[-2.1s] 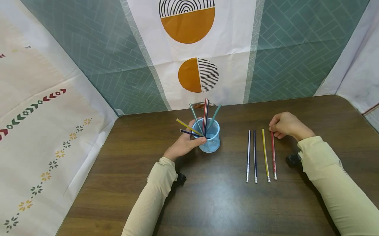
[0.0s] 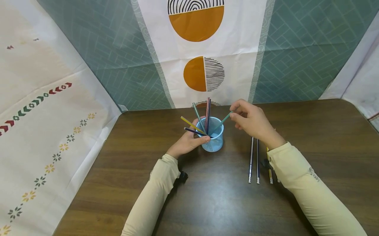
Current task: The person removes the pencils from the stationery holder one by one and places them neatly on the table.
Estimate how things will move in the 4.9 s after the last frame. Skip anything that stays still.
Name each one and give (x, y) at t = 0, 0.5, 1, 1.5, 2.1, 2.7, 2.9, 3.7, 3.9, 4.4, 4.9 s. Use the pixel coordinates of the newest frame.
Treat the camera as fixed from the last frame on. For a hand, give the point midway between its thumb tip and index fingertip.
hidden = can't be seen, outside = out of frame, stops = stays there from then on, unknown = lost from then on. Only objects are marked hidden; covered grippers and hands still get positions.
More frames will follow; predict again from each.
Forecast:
teal pencil: (219, 125) (221, 123) (228, 119) (230, 118) (231, 118) (245, 112) (250, 113) (259, 119) (259, 119) (263, 119) (269, 119)
right hand: (229, 113) (237, 110) (248, 102) (252, 100) (252, 101) (266, 92) (270, 91) (268, 90) (267, 91) (267, 91) (271, 91)

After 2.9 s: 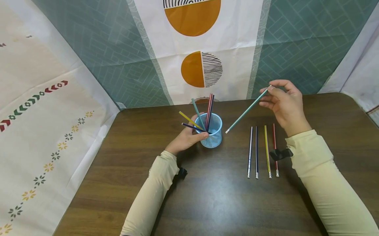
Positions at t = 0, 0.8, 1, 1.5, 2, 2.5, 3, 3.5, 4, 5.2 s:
teal pencil: (249, 109) (257, 115) (257, 114) (262, 114) (268, 114) (282, 120) (287, 123) (291, 130) (288, 135) (285, 147)
right hand: (268, 86) (266, 85) (266, 85) (265, 86) (270, 86) (281, 93) (287, 97) (285, 103) (286, 108) (278, 123)

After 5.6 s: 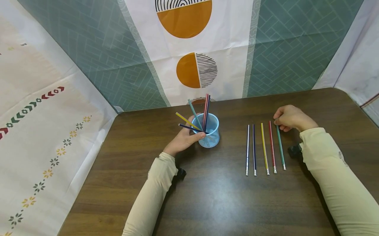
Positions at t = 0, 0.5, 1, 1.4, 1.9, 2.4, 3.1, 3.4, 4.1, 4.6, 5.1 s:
dark navy striped pencil: (207, 113) (207, 113) (207, 113) (207, 113) (207, 113) (210, 115) (218, 112) (221, 109) (227, 107) (228, 107) (231, 103)
right hand: (273, 122) (270, 113) (260, 104) (245, 104) (216, 102) (211, 101) (225, 93) (230, 89) (240, 86) (243, 83) (243, 79)

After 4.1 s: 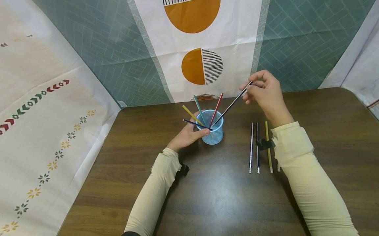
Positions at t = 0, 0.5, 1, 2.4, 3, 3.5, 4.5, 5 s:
dark navy striped pencil: (232, 104) (234, 104) (237, 100) (271, 112) (286, 120) (297, 121) (299, 134) (297, 138)
right hand: (247, 83) (250, 80) (251, 76) (270, 81) (289, 89) (291, 93) (292, 110) (292, 116)

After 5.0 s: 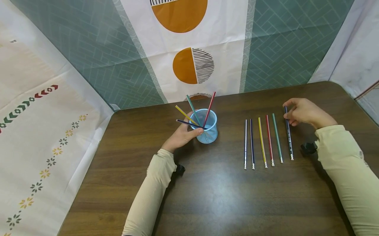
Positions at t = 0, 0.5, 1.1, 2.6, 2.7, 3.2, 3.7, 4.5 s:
red pencil: (209, 109) (209, 109) (209, 109) (209, 109) (209, 109) (211, 112) (213, 104) (260, 95)
right hand: (283, 111) (281, 115) (280, 117) (217, 95) (213, 96) (215, 97) (225, 86) (278, 56)

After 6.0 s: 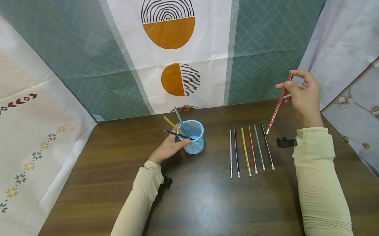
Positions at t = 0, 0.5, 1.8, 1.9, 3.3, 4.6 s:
red pencil: (279, 104) (281, 112) (281, 137) (281, 140) (281, 143) (276, 143)
right hand: (287, 76) (282, 88) (272, 116) (272, 118) (274, 122) (204, 104)

